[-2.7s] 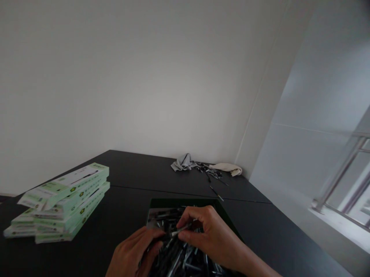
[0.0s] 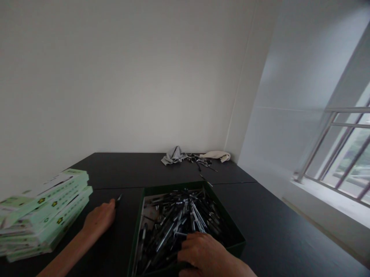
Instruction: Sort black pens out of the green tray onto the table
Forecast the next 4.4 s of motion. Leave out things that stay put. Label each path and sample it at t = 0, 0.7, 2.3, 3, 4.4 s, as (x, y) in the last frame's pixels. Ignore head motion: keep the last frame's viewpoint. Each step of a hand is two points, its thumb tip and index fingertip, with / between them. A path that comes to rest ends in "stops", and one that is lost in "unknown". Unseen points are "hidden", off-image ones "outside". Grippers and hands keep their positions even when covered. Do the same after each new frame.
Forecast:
black pen: (115, 204) hidden (106, 216) stops
black pen: hidden hidden (106, 224) (106, 221) (114, 217)
left hand: (117, 211)/(113, 208) (125, 205)/(124, 197) (105, 212)/(108, 217) (115, 220)/(118, 214) (121, 215)/(123, 220)
right hand: outside/(184, 270) (156, 232)/(142, 233) (153, 226)/(145, 227) (150, 227)/(149, 227) (148, 229)/(150, 229)

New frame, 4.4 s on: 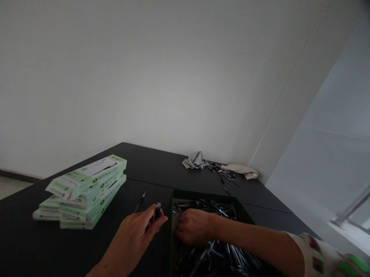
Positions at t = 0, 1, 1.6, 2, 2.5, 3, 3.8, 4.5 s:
black pen: (156, 215) (171, 234) (172, 233) (164, 238) (164, 252) (161, 231) (169, 240) (168, 237)
thin pen refill: hidden (199, 205) (200, 202) (190, 202) (177, 191) (180, 195) (190, 189) (189, 197)
left hand: (166, 216)/(163, 220) (175, 236)/(171, 244) (177, 239)/(172, 246) (178, 239)/(172, 253) (175, 239)/(176, 252) (175, 231)/(171, 246) (183, 249)/(181, 263) (181, 244)/(178, 257)
right hand: (180, 236)/(181, 236) (196, 205)/(197, 210) (196, 201)/(197, 208) (186, 206)/(187, 212) (176, 196)/(179, 200) (175, 200)/(171, 206) (182, 202)/(177, 201) (185, 205)/(179, 203)

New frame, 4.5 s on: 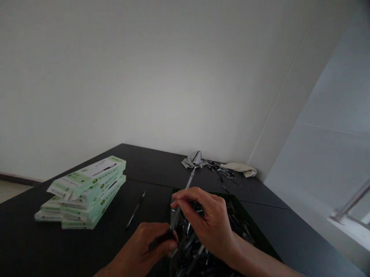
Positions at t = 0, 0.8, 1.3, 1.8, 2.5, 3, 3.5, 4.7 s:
black pen: (166, 234) (162, 228) (162, 222) (159, 218) (162, 220) (162, 221) (167, 216) (172, 227)
left hand: (178, 239)/(176, 252) (174, 229)/(168, 246) (171, 223)/(172, 231) (169, 219)/(167, 233) (170, 220)/(167, 235) (170, 220)/(170, 234) (167, 219)/(171, 226) (174, 230)/(177, 235)
right hand: (181, 202)/(175, 200) (181, 213)/(175, 185) (181, 211)/(177, 211) (175, 212)/(172, 212) (177, 215)/(172, 213) (177, 216)/(174, 214) (177, 200)/(177, 199) (181, 230)/(183, 227)

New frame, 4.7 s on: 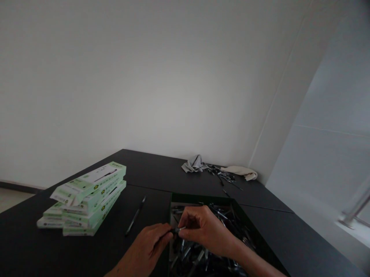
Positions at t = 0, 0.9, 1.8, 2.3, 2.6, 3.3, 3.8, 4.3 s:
black pen: (171, 232) (169, 227) (172, 229) (172, 228) (171, 228) (172, 231) (163, 213) (162, 218)
left hand: (173, 235)/(176, 240) (171, 231)/(172, 240) (170, 235)/(176, 233) (170, 232)/(174, 234) (172, 232)/(173, 237) (170, 235)/(175, 231) (162, 219)/(165, 217) (162, 220)/(163, 221)
right hand: (180, 235)/(181, 231) (177, 221)/(181, 234) (178, 223)/(180, 236) (178, 222)/(181, 233) (177, 223)/(183, 238) (178, 225)/(188, 243) unknown

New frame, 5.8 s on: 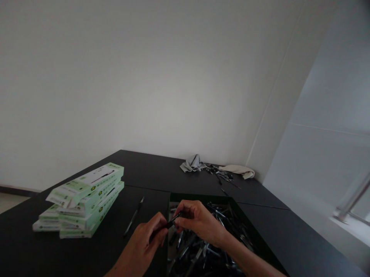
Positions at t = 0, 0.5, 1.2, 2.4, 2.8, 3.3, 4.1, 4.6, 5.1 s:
black pen: (166, 225) (158, 225) (142, 200) (127, 217) stops
black pen with clear barrel: hidden hidden hidden hidden (201, 198) (213, 196) (151, 211) (151, 221) (150, 221)
left hand: (169, 228)/(166, 238) (164, 218)/(167, 214) (144, 202)/(142, 201) (156, 209)/(156, 203) (161, 212)/(161, 205) (164, 217)/(166, 210) (145, 205)/(147, 207) (150, 207)/(150, 210) (153, 207)/(153, 212)
right hand: (174, 223)/(176, 221) (179, 225)/(174, 212) (197, 263)/(191, 258) (187, 207)/(188, 208) (201, 198)/(201, 201) (209, 195)/(211, 199) (188, 224)/(182, 218) (195, 231)/(193, 229) (195, 219)/(192, 222)

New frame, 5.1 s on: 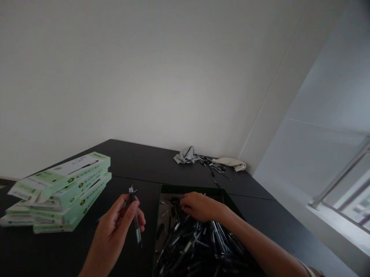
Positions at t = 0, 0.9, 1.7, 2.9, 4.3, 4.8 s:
left hand: (139, 202)/(139, 206) (140, 202)/(140, 207) (141, 202)/(143, 207) (147, 208)/(147, 210) (148, 208)/(146, 214) (148, 208)/(147, 215)
right hand: (186, 211)/(183, 214) (169, 218)/(164, 221) (173, 218)/(163, 215) (175, 206)/(175, 212) (178, 236)/(175, 223) (183, 229)/(172, 217)

